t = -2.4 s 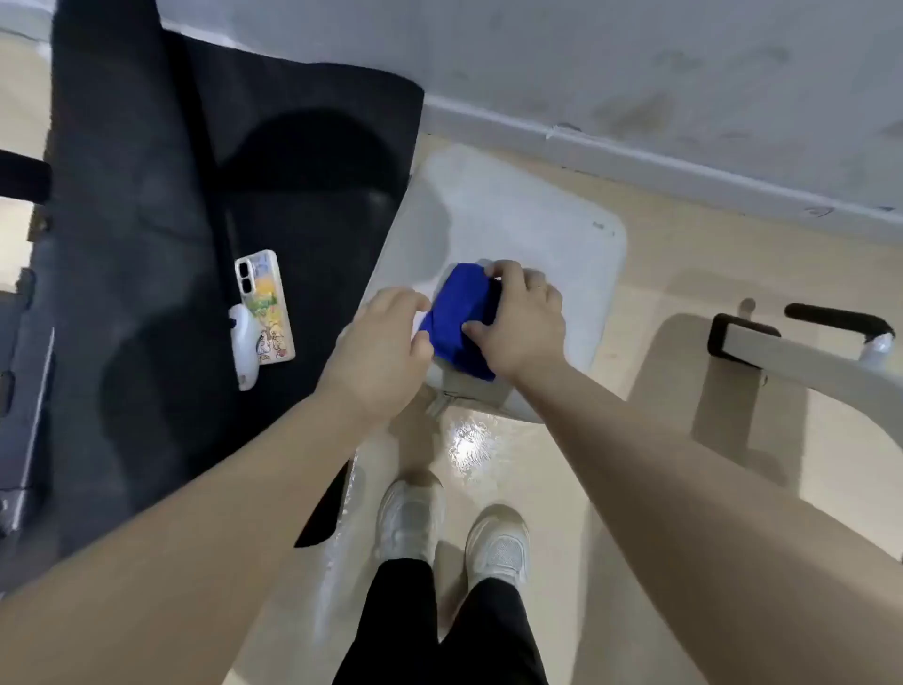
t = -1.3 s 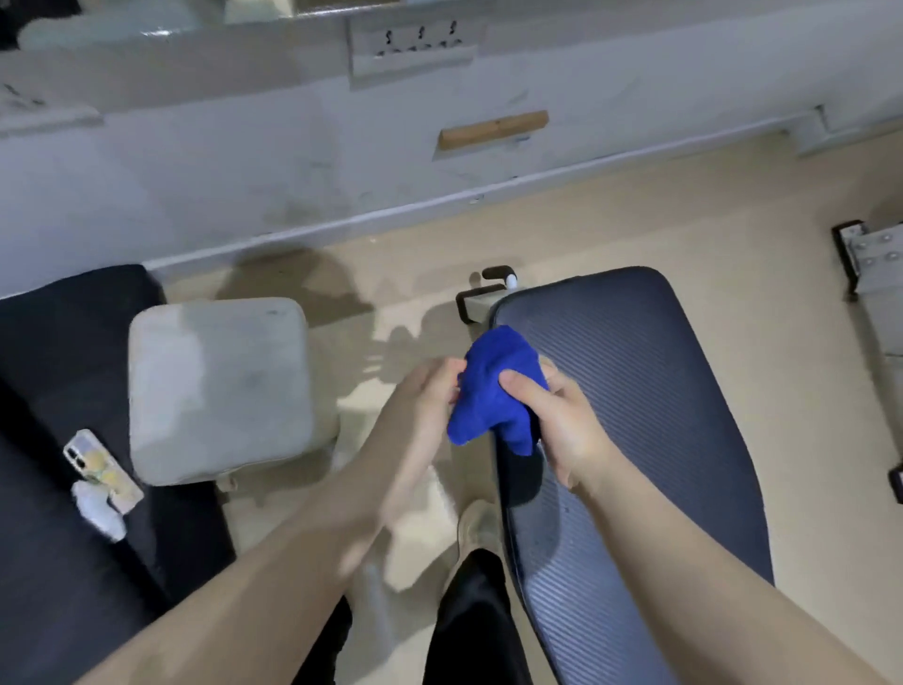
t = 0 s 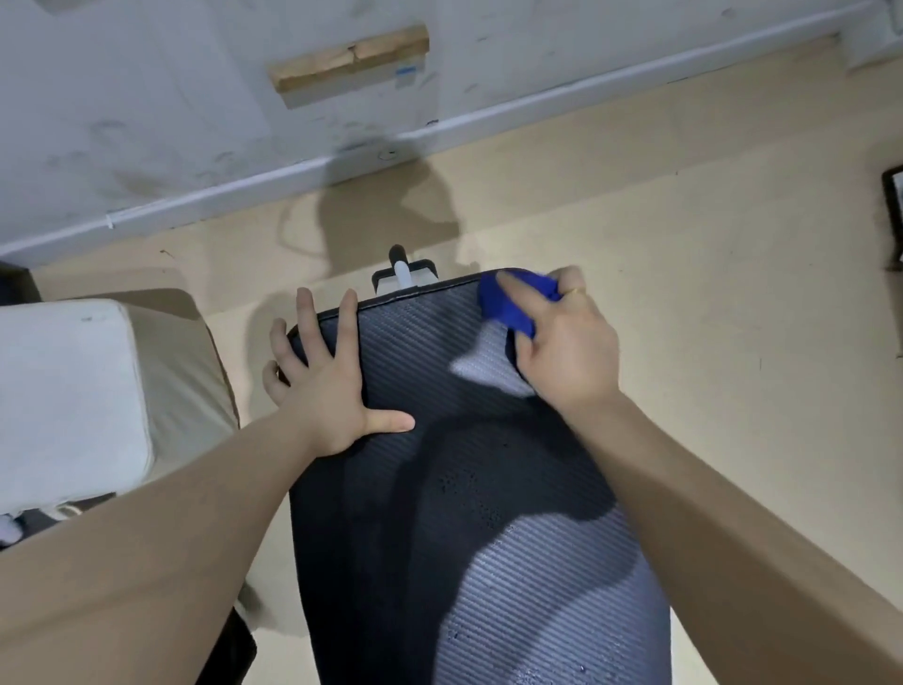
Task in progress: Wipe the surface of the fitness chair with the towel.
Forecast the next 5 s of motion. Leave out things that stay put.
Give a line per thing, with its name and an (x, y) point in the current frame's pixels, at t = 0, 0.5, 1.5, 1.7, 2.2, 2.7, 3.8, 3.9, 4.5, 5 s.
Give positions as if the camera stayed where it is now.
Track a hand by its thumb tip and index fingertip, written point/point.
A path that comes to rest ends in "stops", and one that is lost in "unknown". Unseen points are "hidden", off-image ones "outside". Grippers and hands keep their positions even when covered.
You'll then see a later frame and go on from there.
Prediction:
blue towel: (515, 298) (477, 286) (301, 455) (362, 376) (405, 389) (412, 451) (568, 404) (582, 386) (560, 508) (508, 536)
left hand: (422, 417)/(347, 284) (420, 416)/(353, 287) (252, 403)/(273, 423) (258, 406)/(290, 408) (362, 532)/(288, 394) (386, 540)/(289, 406) (479, 512)/(320, 496) (480, 510)/(320, 498) (482, 505)/(318, 496) (454, 503)/(320, 490)
right hand: (519, 329)/(498, 274) (479, 310)/(480, 267) (306, 501)/(284, 439) (367, 407)/(347, 351) (410, 426)/(397, 369) (420, 494)/(398, 436) (575, 430)/(556, 378) (587, 413)/(575, 358) (564, 545)/(545, 492) (515, 574)/(493, 519)

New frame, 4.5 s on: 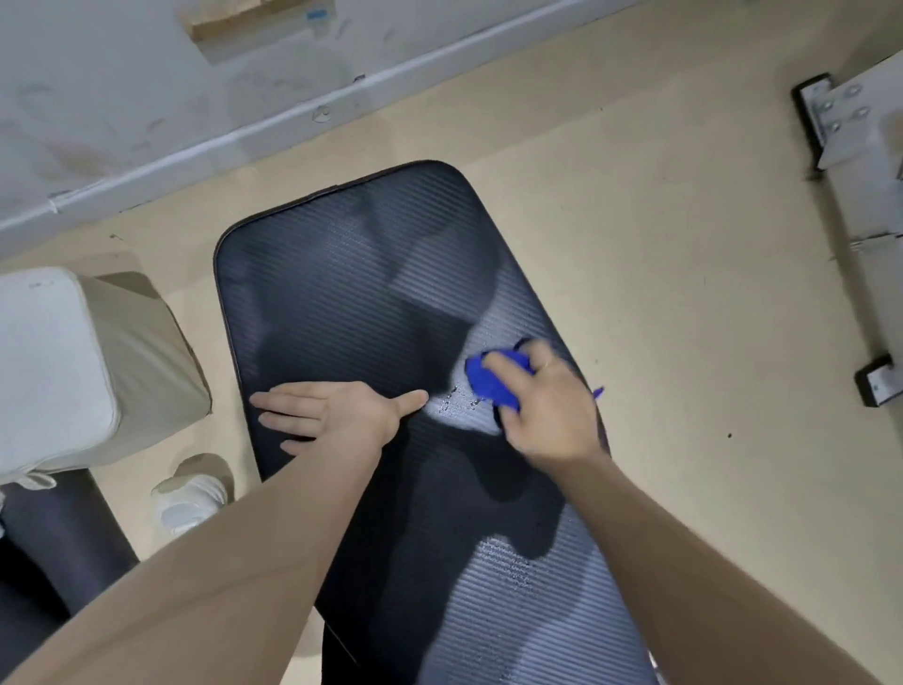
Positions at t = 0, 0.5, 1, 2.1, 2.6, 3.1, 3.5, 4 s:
blue towel: (498, 376) (454, 408) (399, 389) (297, 508) (322, 545) (357, 498) (400, 491) (451, 440)
left hand: (427, 384)/(270, 391) (400, 385)/(271, 386) (266, 432)/(239, 384) (191, 445)/(246, 415) (246, 488)/(282, 508) (292, 478)/(268, 435) (327, 467)/(246, 441) (328, 461)/(248, 438)
right hand: (506, 409)/(483, 363) (465, 442)/(438, 395) (406, 413)/(390, 363) (314, 528)/(280, 488) (346, 568)/(300, 544) (377, 508)/(335, 483) (421, 506)/(387, 474) (456, 464)/(444, 416)

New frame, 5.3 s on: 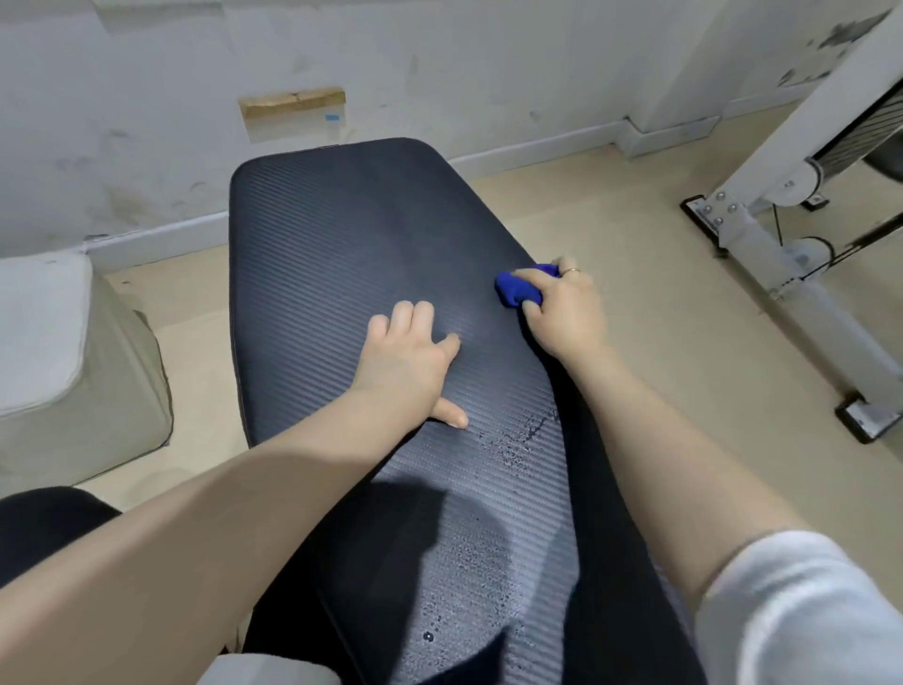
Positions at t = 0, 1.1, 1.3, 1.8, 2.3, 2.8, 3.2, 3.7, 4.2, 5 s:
blue towel: (525, 285) (529, 436) (514, 353) (484, 314) (424, 359) (301, 439) (281, 492) (339, 486) (423, 389) (481, 428)
left hand: (475, 415)/(457, 327) (477, 412)/(461, 321) (477, 410)/(461, 319) (401, 384)/(365, 310) (307, 372)/(228, 344) (227, 362)/(264, 353) (203, 418)/(263, 405) (256, 421)/(332, 415) (272, 436)/(247, 409) (284, 425)/(237, 408)
right hand: (529, 297)/(512, 274) (548, 456)/(511, 434) (528, 363)/(502, 344) (496, 324)/(474, 298) (429, 377)/(403, 341) (316, 448)/(281, 420) (291, 503)/(252, 481) (360, 498)/(315, 473) (435, 404)/(406, 376) (491, 441)/(466, 404)

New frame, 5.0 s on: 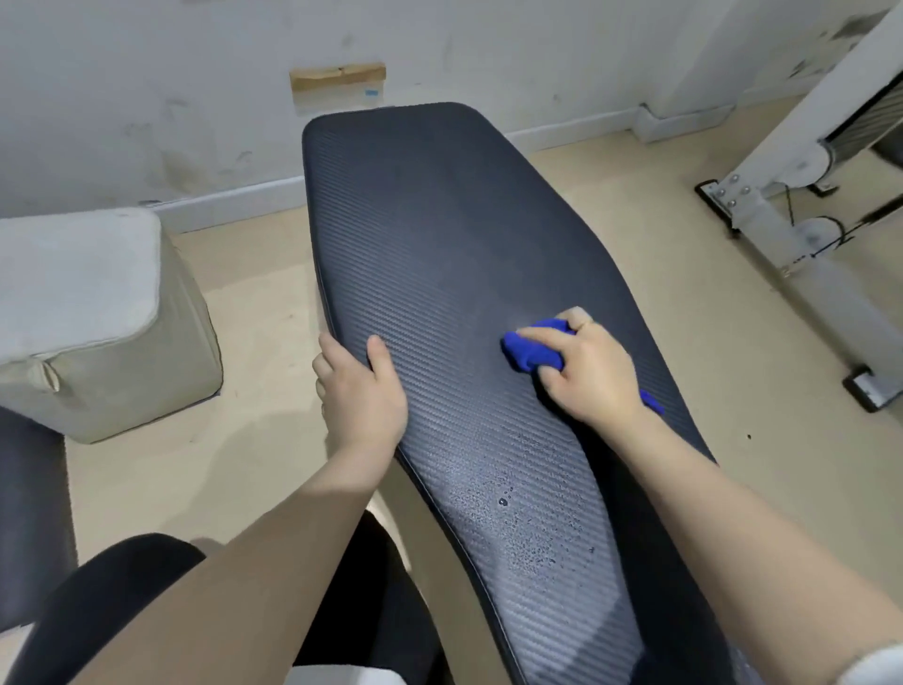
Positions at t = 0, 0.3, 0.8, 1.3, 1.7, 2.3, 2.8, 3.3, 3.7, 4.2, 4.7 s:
blue towel: (536, 346) (545, 382) (595, 360) (527, 384) (444, 450) (471, 477) (494, 500) (541, 540) (572, 518) (602, 540) (658, 459)
left hand: (368, 334)/(321, 325) (372, 334)/(321, 327) (441, 358)/(397, 318) (427, 364)/(397, 316) (384, 370)/(399, 383) unknown
right hand: (546, 356)/(521, 328) (550, 395)/(531, 359) (603, 374)/(584, 339) (536, 397)/(515, 364) (457, 464)/(424, 431) unknown

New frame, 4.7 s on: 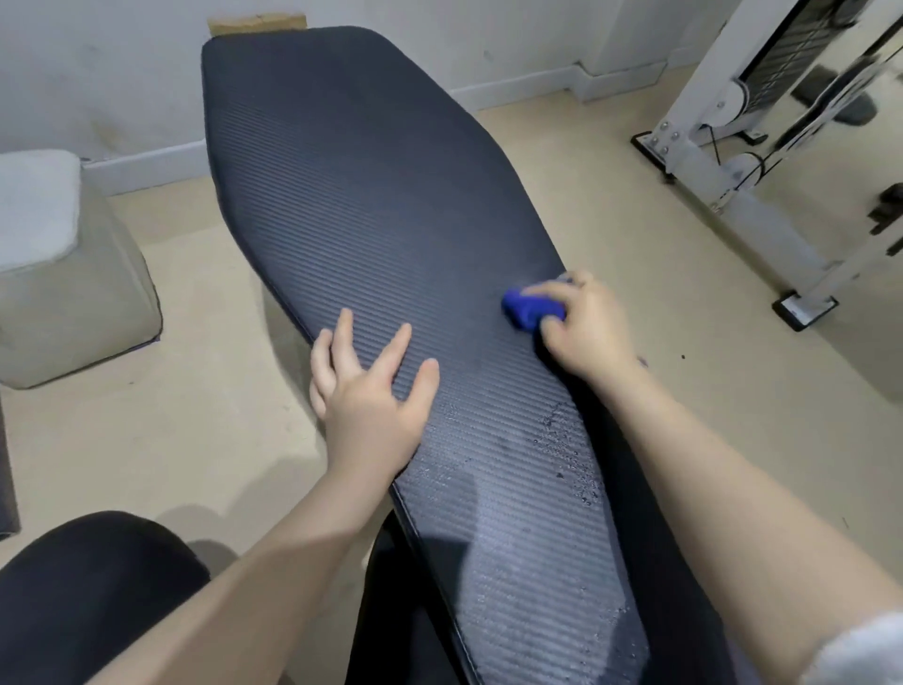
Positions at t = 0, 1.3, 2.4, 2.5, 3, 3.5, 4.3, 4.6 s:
blue towel: (535, 306) (421, 334) (450, 509) (466, 448) (564, 395) (606, 355) (541, 495) (480, 530)
left hand: (432, 368)/(408, 324) (363, 365)/(353, 360) (359, 369)/(327, 358) (346, 369)/(307, 357) (437, 441)/(346, 415) (438, 429)/(342, 412) (424, 430)/(351, 406) (417, 432)/(379, 409)
right hand: (551, 316)/(522, 291) (432, 348)/(409, 317) (456, 534)/(427, 482) (479, 467)/(454, 423) (575, 414)/(551, 378) (618, 372)/(590, 338) (559, 503)/(517, 469) (497, 550)/(458, 510)

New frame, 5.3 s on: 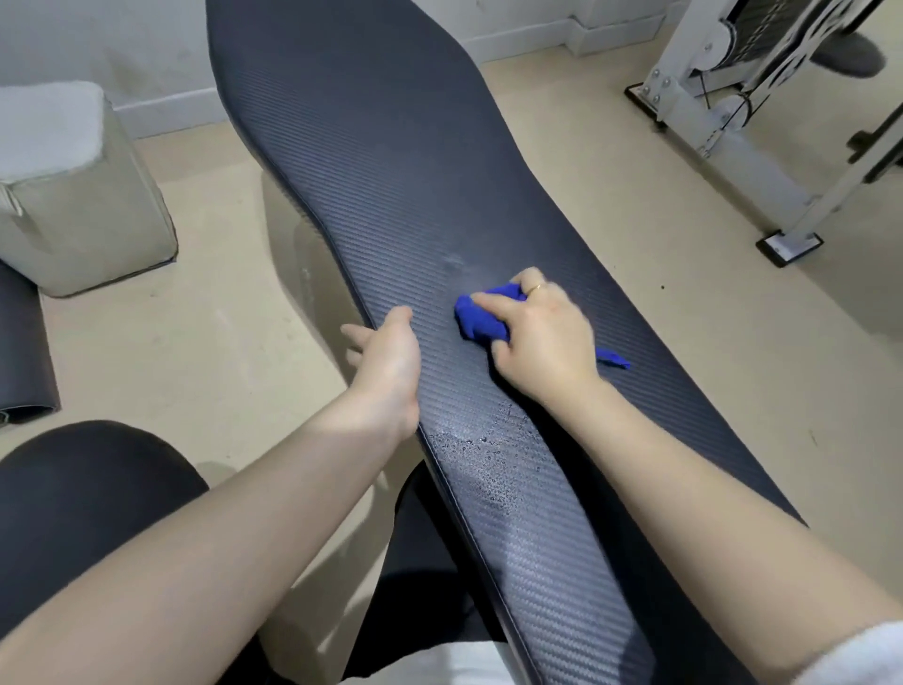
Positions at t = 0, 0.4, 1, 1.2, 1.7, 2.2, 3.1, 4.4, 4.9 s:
blue towel: (487, 314) (556, 281) (571, 343) (587, 275) (487, 346) (494, 402) (532, 453) (678, 428) (722, 516)
left hand: (407, 303)/(361, 320) (431, 318)/(351, 291) (423, 316)/(348, 289) (421, 315)/(349, 289) (395, 343)/(391, 334) (434, 383)/(396, 362) (448, 368)/(388, 370) (551, 502)/(493, 439) (538, 499)/(487, 440)
right hand: (500, 331)/(474, 299) (566, 299)/(544, 265) (583, 356)/(551, 324) (600, 289)/(573, 259) (497, 360)/(473, 327) (503, 425)/(478, 380) (537, 472)/(522, 421) (693, 450)/(653, 410) (747, 545)/(686, 492)

